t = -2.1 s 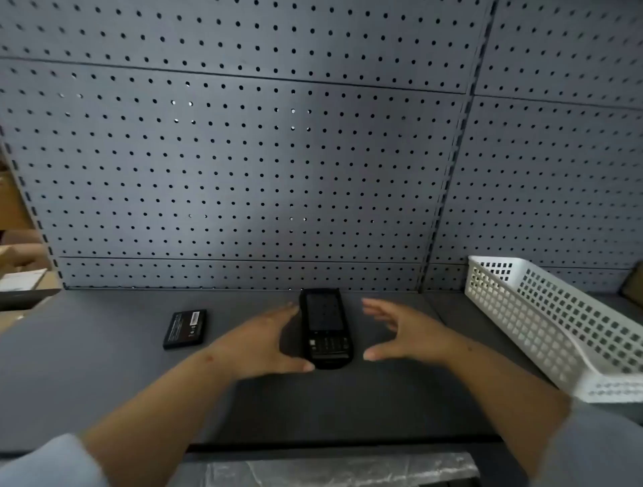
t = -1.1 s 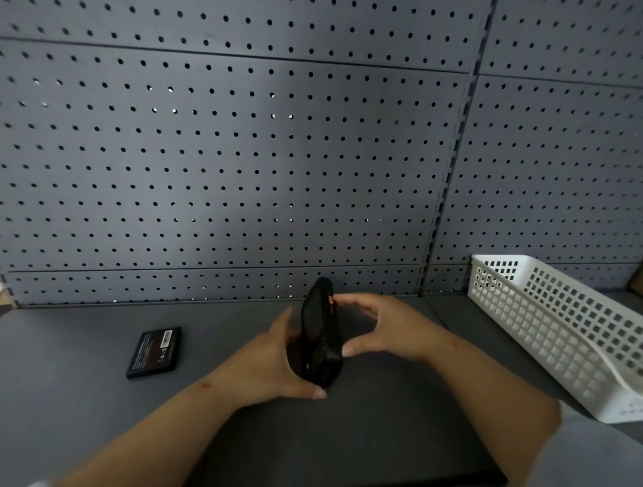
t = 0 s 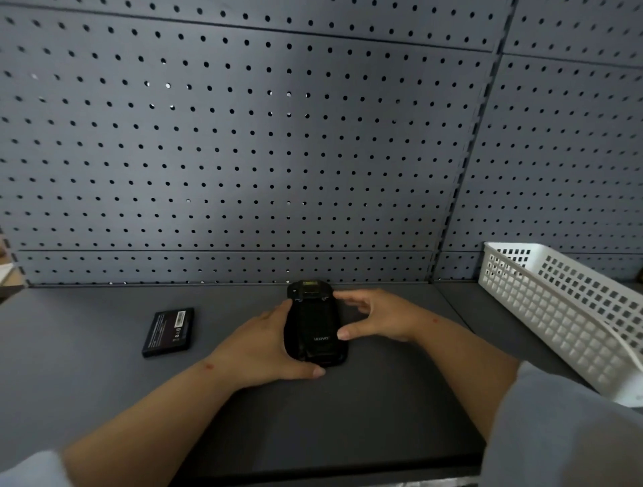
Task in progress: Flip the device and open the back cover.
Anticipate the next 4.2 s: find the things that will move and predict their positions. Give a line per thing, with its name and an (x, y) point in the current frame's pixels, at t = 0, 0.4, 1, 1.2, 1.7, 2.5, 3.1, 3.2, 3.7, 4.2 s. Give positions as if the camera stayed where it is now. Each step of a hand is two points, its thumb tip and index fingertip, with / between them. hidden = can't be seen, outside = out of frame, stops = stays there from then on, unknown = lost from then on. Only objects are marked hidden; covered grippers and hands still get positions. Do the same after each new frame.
left hand: (326, 373)/(309, 297) (312, 374)/(297, 291) (311, 373)/(296, 291) (312, 373)/(296, 291) (312, 371)/(296, 292) (292, 302)/(299, 283) (294, 294)/(300, 282) (294, 296)/(300, 282) (297, 293)/(297, 284) (297, 293)/(294, 286)
right hand: (334, 337)/(329, 291) (334, 302)/(329, 287) (330, 291)/(327, 286) (330, 289)/(327, 289) (323, 287)/(331, 288) (331, 363)/(332, 295) stops

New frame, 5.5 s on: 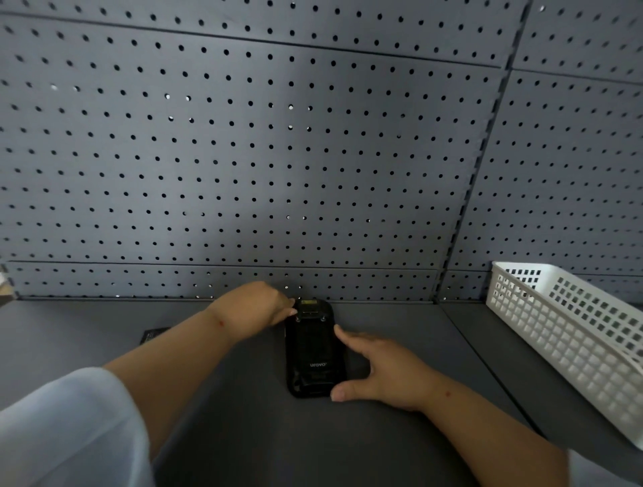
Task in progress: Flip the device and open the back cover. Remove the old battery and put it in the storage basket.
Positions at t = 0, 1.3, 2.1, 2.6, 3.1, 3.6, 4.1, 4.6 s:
black back cover: (315, 349) (315, 348) (419, 368) (422, 365) stops
left hand: (296, 306)/(290, 305) (321, 393)/(298, 306) (319, 393)/(289, 308) (318, 392)/(290, 309) (319, 393)/(291, 310) (317, 388)/(291, 311) (318, 390)/(293, 310) (318, 395)/(293, 309)
right hand: (327, 393)/(331, 318) (301, 305)/(312, 308) (405, 340)/(404, 335) (411, 332)/(414, 321) (315, 366)/(323, 325) (319, 342)/(326, 324) (288, 338)/(324, 320) (307, 329)/(334, 316)

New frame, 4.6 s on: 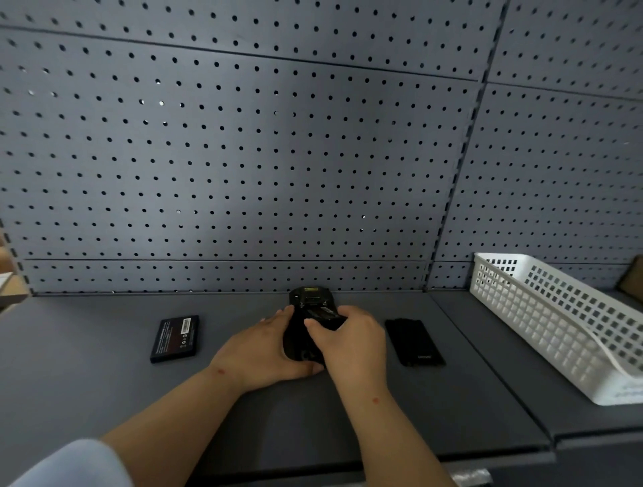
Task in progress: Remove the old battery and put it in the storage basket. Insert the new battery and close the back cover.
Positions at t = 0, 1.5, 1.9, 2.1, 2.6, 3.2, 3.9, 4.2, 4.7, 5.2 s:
black battery with label: (323, 317) (580, 291) (568, 322) (562, 323) hidden hidden hidden hidden hidden hidden
black battery with label: (175, 338) (175, 338) (175, 338) (175, 338) (175, 338) (175, 338) (181, 336) (182, 334) (246, 319) (321, 318)
left hand: (326, 367)/(298, 297) (489, 319)/(456, 269) (502, 310)/(448, 266) (492, 312)/(439, 266) (442, 320)/(402, 269) (309, 336)/(283, 285) (207, 348)/(165, 346) (198, 342)/(165, 346) (258, 320)/(232, 326) (335, 319)/(316, 315)
right hand: (313, 312)/(336, 302) (578, 290)/(593, 280) (558, 317)/(568, 326) (554, 323)/(569, 336) (535, 282)/(558, 258) (364, 312)/(383, 258) (309, 341)/(330, 286) (310, 340)/(336, 286) (316, 340)/(337, 289) (332, 340)/(330, 299)

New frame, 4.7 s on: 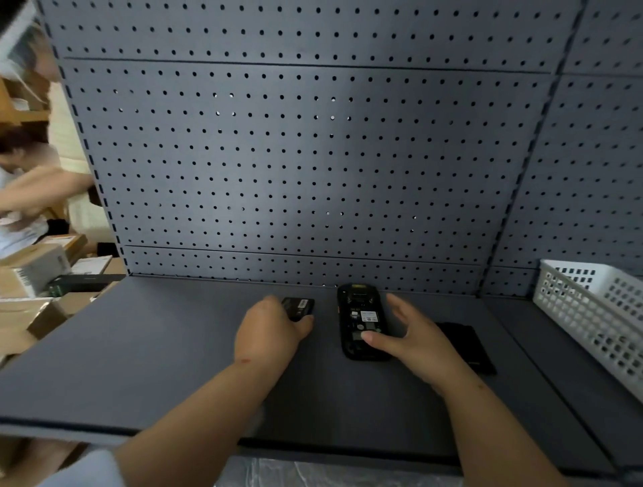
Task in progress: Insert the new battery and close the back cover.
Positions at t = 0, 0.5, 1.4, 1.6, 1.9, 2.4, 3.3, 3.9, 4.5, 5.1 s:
black battery with label: (296, 309) (367, 315) (364, 318) stops
left hand: (308, 310)/(285, 314) (380, 316)/(362, 311) (353, 318)/(350, 301) (354, 317)/(348, 296) (352, 321)/(353, 300) (354, 329)/(348, 297) (352, 328)/(347, 299) (354, 330)/(355, 319) (353, 327)/(354, 342) (368, 357)/(349, 298)
right hand: (362, 334)/(384, 287) (376, 336)/(377, 297) (376, 320)/(372, 296) (376, 322)/(373, 295) (372, 331)/(375, 299) (379, 324)/(377, 298) (376, 329)/(370, 303) (377, 331)/(374, 325) (373, 324)/(367, 330) (447, 359)/(445, 312)

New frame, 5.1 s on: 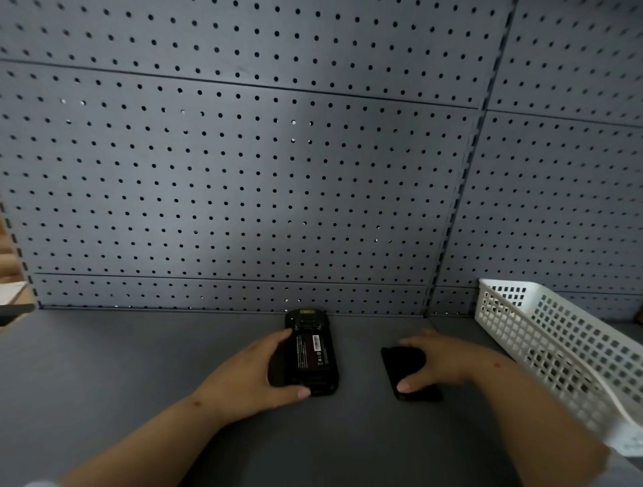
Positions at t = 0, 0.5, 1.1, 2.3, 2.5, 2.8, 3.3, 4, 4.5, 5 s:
black back cover: (409, 374) (359, 327) (310, 342) (313, 356) stops
left hand: (311, 396)/(295, 327) (313, 400)/(291, 319) (310, 396)/(295, 318) (310, 397)/(304, 323) (309, 398)/(307, 326) (309, 398)/(306, 329) (309, 394)/(305, 329) (310, 393)/(304, 329) (307, 401)/(306, 319) (306, 401)/(306, 323)
right hand: (394, 387)/(394, 335) (357, 304)/(353, 300) (303, 315)/(303, 313) (307, 335)/(312, 313) (307, 334)/(316, 309) (312, 335)/(316, 314) (311, 335)/(318, 317) (309, 335)/(323, 319) (312, 355)/(324, 320) (312, 356)/(324, 320)

